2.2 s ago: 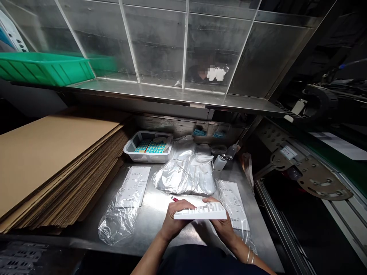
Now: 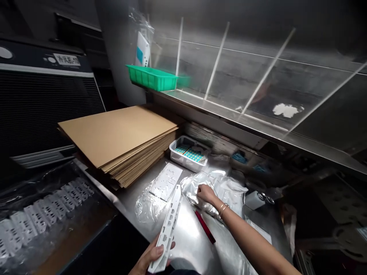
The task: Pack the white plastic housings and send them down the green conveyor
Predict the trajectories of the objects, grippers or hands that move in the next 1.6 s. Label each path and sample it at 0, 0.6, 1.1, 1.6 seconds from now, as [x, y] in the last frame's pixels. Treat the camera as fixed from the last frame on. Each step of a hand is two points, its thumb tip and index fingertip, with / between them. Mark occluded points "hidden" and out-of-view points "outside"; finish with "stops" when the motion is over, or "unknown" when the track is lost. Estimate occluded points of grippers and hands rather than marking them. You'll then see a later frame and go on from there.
white plastic housing: [167, 228] [186, 205] [188, 203] [204, 202]
clear plastic bag: [195, 189] [202, 186] [201, 189] [211, 199]
left hand: [160, 241]/[168, 230] [182, 210]/[182, 203] [184, 207]/[186, 201] [196, 191]/[207, 193]
right hand: [199, 195]/[199, 195] [208, 178]/[205, 180] [206, 178]/[205, 183] [214, 180]/[213, 179]

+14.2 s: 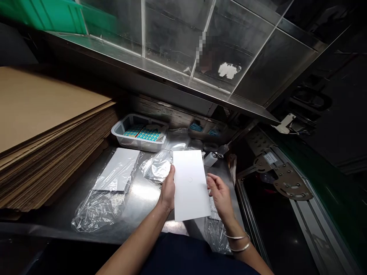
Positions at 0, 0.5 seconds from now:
right hand: [210, 180]/[207, 177] [231, 190]/[231, 193]

